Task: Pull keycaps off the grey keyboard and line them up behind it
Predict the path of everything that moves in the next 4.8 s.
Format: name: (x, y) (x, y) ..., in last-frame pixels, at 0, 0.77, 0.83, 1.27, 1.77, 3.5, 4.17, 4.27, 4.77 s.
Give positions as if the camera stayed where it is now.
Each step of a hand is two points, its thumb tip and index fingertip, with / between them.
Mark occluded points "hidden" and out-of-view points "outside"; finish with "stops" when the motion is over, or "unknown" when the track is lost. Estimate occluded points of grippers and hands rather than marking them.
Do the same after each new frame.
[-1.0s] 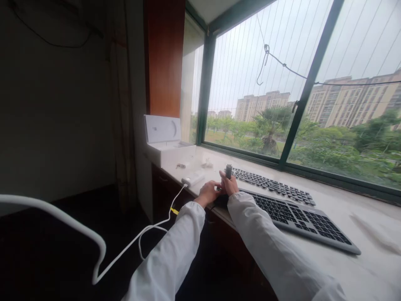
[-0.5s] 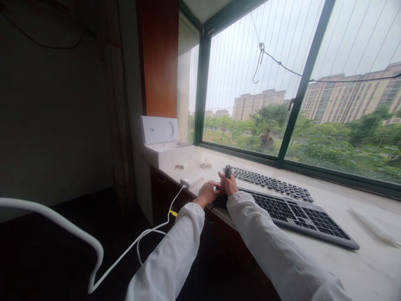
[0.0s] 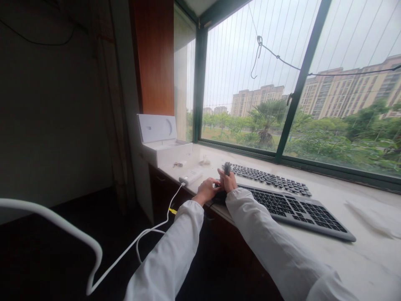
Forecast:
dark grey keycap puller tool: (227, 171) (228, 170) (227, 170) (227, 170) (229, 169) hidden (222, 173) (225, 171) (243, 167)
left hand: (223, 188)/(221, 186) (224, 187)/(221, 185) (224, 188)/(221, 185) (224, 187)/(221, 185) (224, 188)/(221, 185) (221, 188)/(221, 186) (219, 187)/(221, 187) (220, 187)/(221, 186) (216, 181)/(215, 181)

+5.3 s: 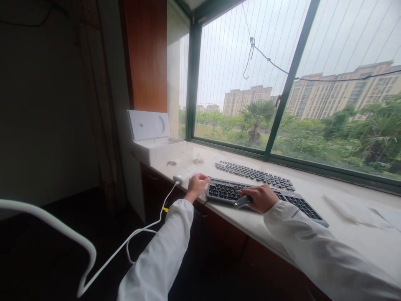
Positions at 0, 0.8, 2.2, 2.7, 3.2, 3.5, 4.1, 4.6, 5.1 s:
dark grey keycap puller tool: (244, 201) (265, 212) (259, 203) (256, 209) (255, 211) (255, 211) (255, 211) (256, 209) (261, 204)
small dark keycap: (208, 179) (246, 196) (235, 171) hidden hidden hidden hidden hidden hidden
left hand: (210, 178)/(207, 179) (248, 198)/(245, 197) (239, 174)/(237, 173) (224, 161)/(224, 161) (226, 163)/(225, 161) (226, 164)/(226, 163) (226, 163)/(226, 163) (225, 160)/(227, 161) (226, 161)/(225, 164)
right hand: (242, 194)/(244, 198) (257, 206)/(252, 193) (263, 204)/(256, 200) (258, 204)/(256, 205) (258, 206)/(255, 207) (260, 207)/(256, 207) (258, 205)/(255, 207) (259, 204)/(255, 205) (265, 204)/(257, 202)

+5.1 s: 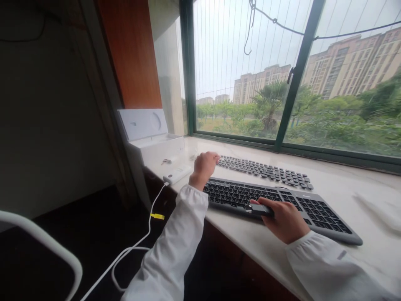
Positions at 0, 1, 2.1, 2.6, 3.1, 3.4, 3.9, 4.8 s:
dark grey keycap puller tool: (261, 210) hidden (220, 163) (222, 163) stops
left hand: (219, 158)/(219, 160) (208, 187)/(202, 183) (204, 185)/(202, 184) (202, 184)/(202, 184) (202, 186)/(201, 185) (202, 186)/(201, 185) (201, 186)/(201, 185) (204, 182)/(204, 178)

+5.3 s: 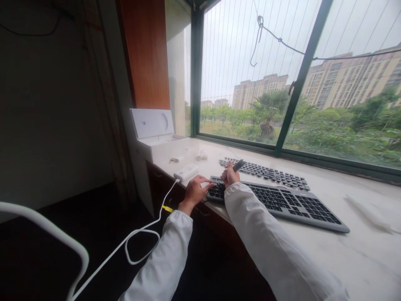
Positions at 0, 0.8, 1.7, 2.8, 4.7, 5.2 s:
dark grey keycap puller tool: (237, 166) (229, 164) (229, 164) (236, 165) (224, 164) (226, 163)
right hand: (231, 159)/(229, 168) (219, 162)/(223, 169) (219, 160)/(222, 170) (226, 160)/(231, 170) (215, 163)/(218, 169) (217, 163)/(219, 169)

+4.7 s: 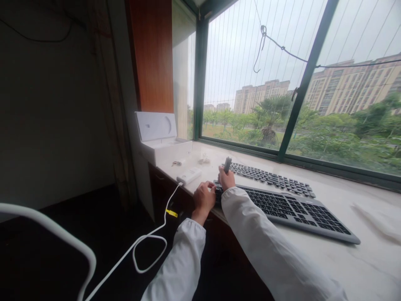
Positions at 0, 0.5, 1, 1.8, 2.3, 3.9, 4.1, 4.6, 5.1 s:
dark grey keycap puller tool: (227, 166) (229, 166) (231, 168) stops
right hand: (218, 165)/(221, 172) (220, 166)/(222, 172) (222, 164)/(224, 172) stops

